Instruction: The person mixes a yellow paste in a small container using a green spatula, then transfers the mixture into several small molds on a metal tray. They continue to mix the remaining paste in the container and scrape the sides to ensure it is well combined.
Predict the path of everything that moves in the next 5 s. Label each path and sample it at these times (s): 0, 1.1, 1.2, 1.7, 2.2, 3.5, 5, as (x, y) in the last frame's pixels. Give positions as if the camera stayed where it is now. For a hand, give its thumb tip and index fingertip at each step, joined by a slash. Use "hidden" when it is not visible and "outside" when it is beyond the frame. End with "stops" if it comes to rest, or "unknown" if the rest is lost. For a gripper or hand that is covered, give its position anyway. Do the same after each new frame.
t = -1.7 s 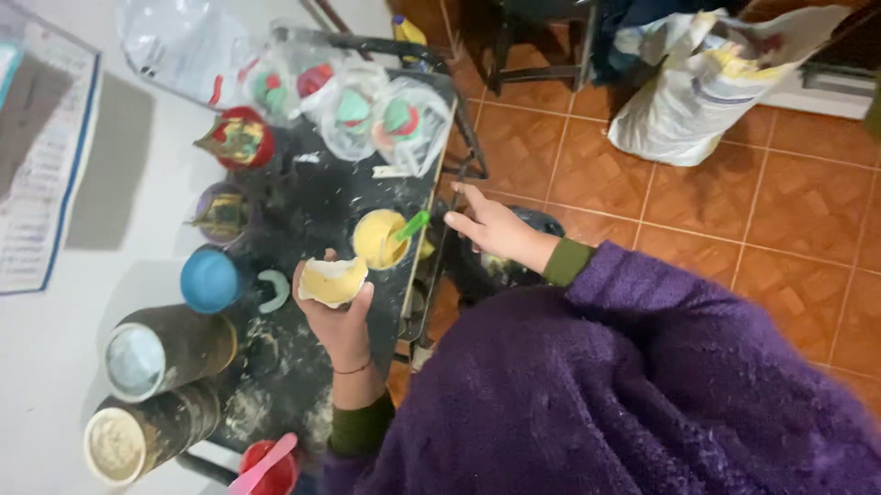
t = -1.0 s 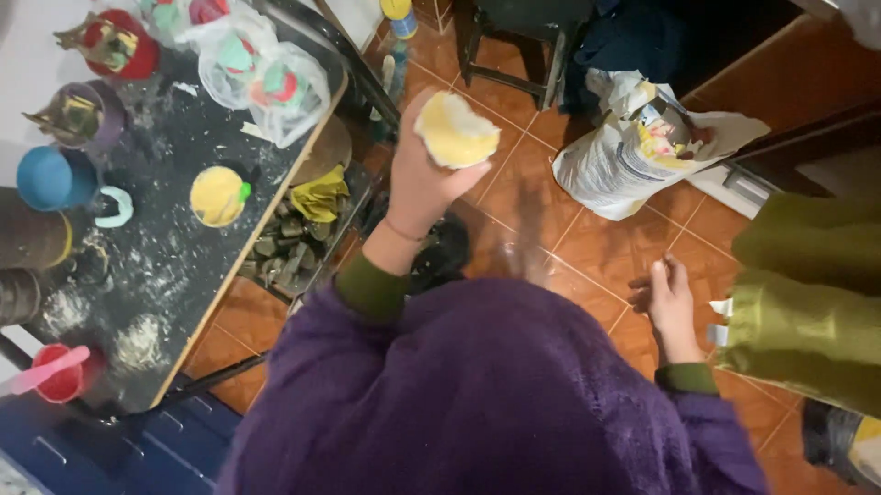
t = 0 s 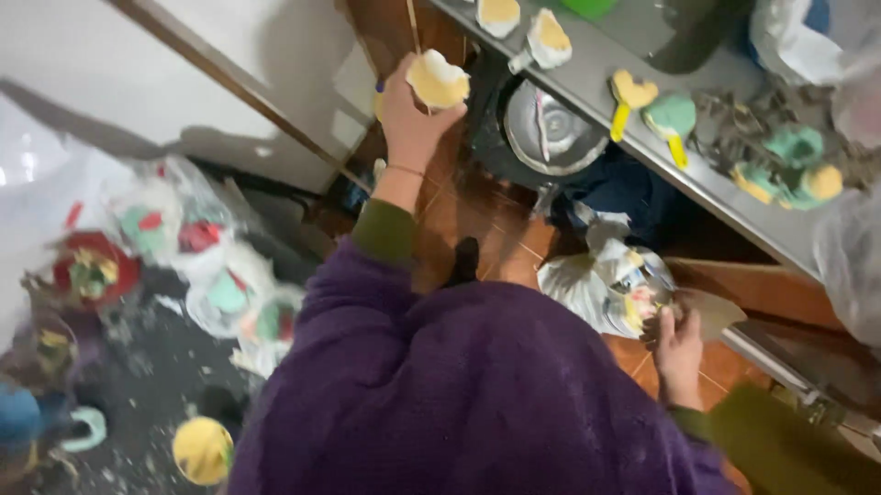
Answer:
white dental mold filled with yellow paste: (438, 81) outside outside (278, 136) stops
small mixing bowl of yellow paste: (204, 450) (204, 450) (204, 450) (204, 450) (204, 450) outside (230, 475)
left hand: (463, 105)/(417, 55) (450, 4)/outside outside (402, 109)/(398, 80) (283, 443)/(307, 448) outside outside
right hand: (665, 309)/(672, 307) (650, 257)/(671, 244) (649, 257)/(672, 242) (635, 287)/(653, 262) (592, 327)/(594, 288) outside/(159, 494) outside

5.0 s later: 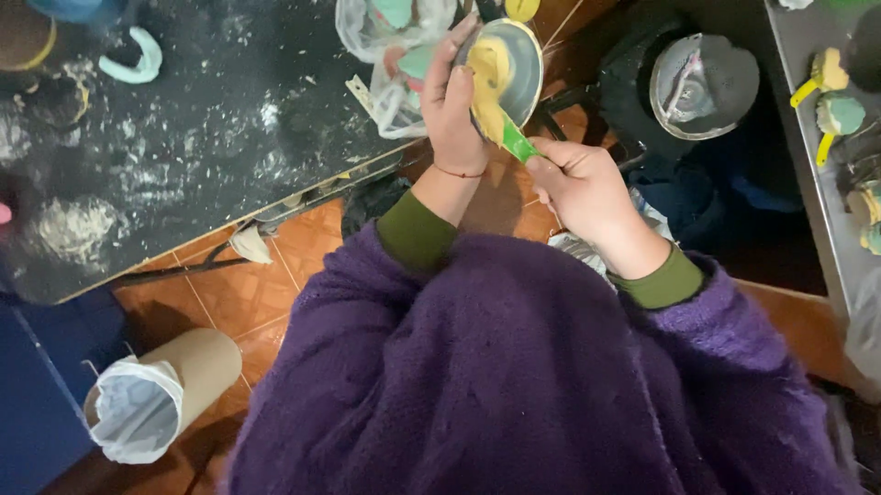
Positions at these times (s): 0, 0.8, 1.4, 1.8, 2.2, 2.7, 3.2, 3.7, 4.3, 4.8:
small mixing bowl of yellow paste: (501, 76) (624, 33) outside outside outside outside outside outside outside outside
green spatula: (513, 138) (755, 58) outside outside outside outside outside outside outside outside
left hand: (464, 69)/(471, 34) outside outside outside outside outside outside outside outside outside
right hand: (533, 157)/(520, 146) (751, 90)/(756, 72) (738, 30)/(739, 24) (617, 3)/outside outside outside outside outside outside outside

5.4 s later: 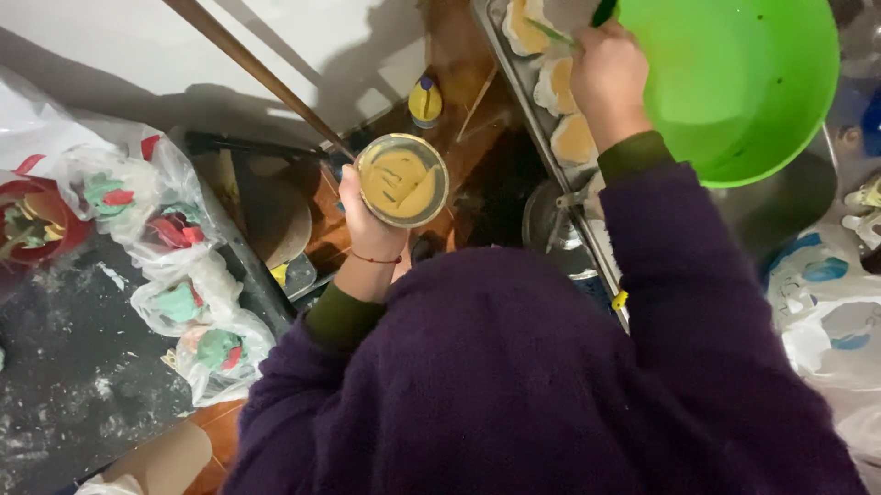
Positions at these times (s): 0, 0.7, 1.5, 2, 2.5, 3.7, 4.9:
small mixing bowl of yellow paste: (402, 180) (415, 177) (413, 167) (389, 189) (368, 177) (354, 201) (355, 205)
green spatula: (553, 33) (433, 152) (428, 182) (429, 172) (412, 223) (526, 53) (538, 44)
left hand: (341, 167)/(383, 145) (384, 180)/(390, 135) (358, 156)/(392, 139) (382, 187)/(367, 158) (344, 193)/(337, 152) (297, 205)/(332, 171) (301, 207)/(333, 171)
right hand: (582, 52)/(575, 36) (485, 161)/(464, 148) (463, 191)/(446, 171) (463, 180)/(449, 163) (434, 236)/(433, 226) (537, 73)/(544, 77) (557, 66)/(571, 74)

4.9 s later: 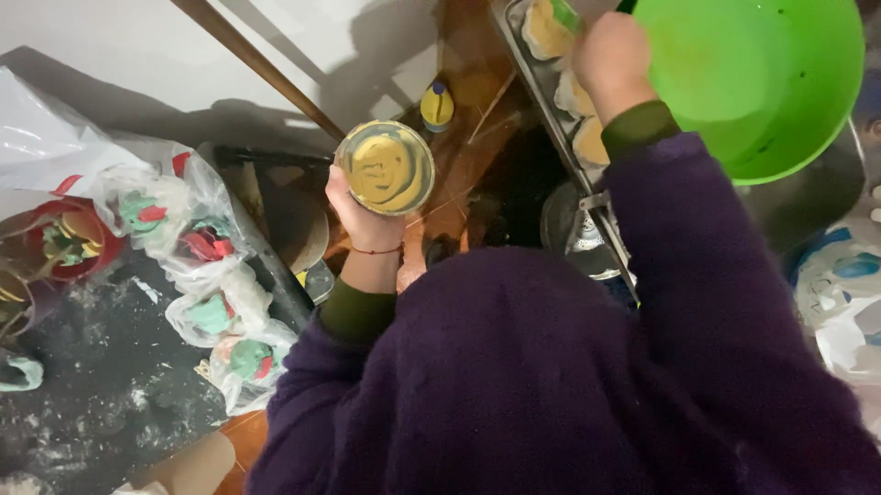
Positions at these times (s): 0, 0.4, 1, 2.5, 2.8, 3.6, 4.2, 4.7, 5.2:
small mixing bowl of yellow paste: (384, 168) (383, 167) (395, 149) outside outside outside (172, 452) (142, 474) (142, 474)
green spatula: (564, 14) (573, 20) (561, 50) outside outside outside (203, 425) (197, 400) (175, 425)
tall jar of yellowish powder: hidden hidden hidden hidden hidden hidden (52, 464) (52, 464) outside
left hand: (330, 168)/(362, 134) (331, 165)/(359, 132) (337, 146)/(381, 109) outside outside outside (188, 447)/(188, 419) (11, 491)/outside outside
right hand: (584, 35)/(598, 44) (592, 41)/(598, 44) (596, 80)/(586, 55) outside outside outside (208, 433)/(215, 437) (205, 409)/(209, 413) (192, 444)/(186, 436)

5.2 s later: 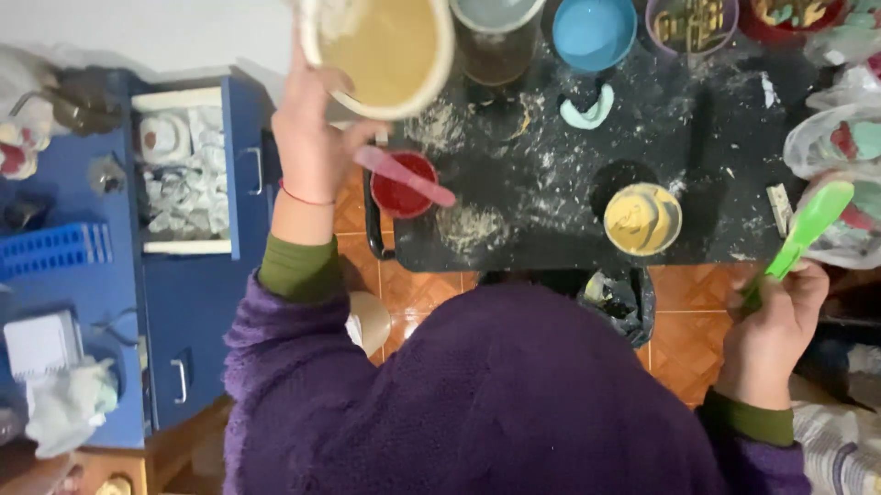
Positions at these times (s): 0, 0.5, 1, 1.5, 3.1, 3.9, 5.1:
small mixing bowl of yellow paste: (641, 219) (641, 219) (641, 219) (641, 219) (641, 219) (641, 219) (601, 240)
green spatula: (798, 243) (619, 292) (584, 278) (552, 266) (660, 259) (676, 296) (648, 259)
tall jar of yellowish powder: (379, 55) (515, 245) (504, 249) (509, 248) hidden (445, 98) (445, 98)
left hand: (383, 106)/(335, 85) (501, 302)/(488, 281) (513, 317)/(508, 300) (515, 321)/(510, 293) unknown
right hand: (768, 281)/(787, 268) (651, 311)/(662, 316) (541, 276)/(538, 265) (580, 273)/(570, 266) (688, 279)/(689, 272) (698, 327)/(707, 318) (704, 202)/(685, 179)

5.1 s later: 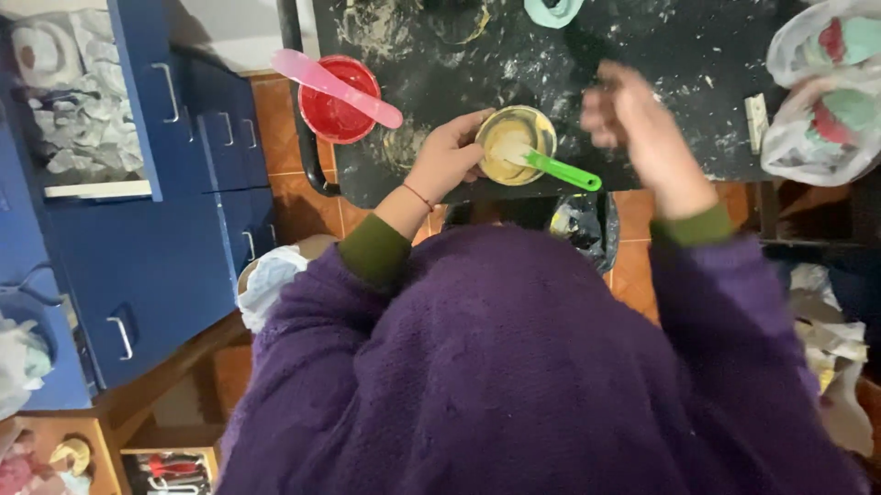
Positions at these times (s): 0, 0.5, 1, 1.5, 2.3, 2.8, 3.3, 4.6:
small mixing bowl of yellow paste: (515, 144) (523, 116) (541, 123) (539, 133) stops
blue plastic bowl: hidden outside (613, 35) (615, 94) (614, 98) (612, 98) (610, 100) hidden
left hand: (483, 148)/(495, 114) (484, 136)/(488, 109) (496, 128)/(502, 99) (500, 127)/(502, 96) (496, 135)/(495, 104) (492, 138)/(493, 106) (491, 141)/(493, 109) (467, 159)/(467, 129)
right hand: (618, 92)/(603, 66) outside (622, 100)/(655, 70) (625, 157)/(651, 139) (626, 162)/(654, 146) stops

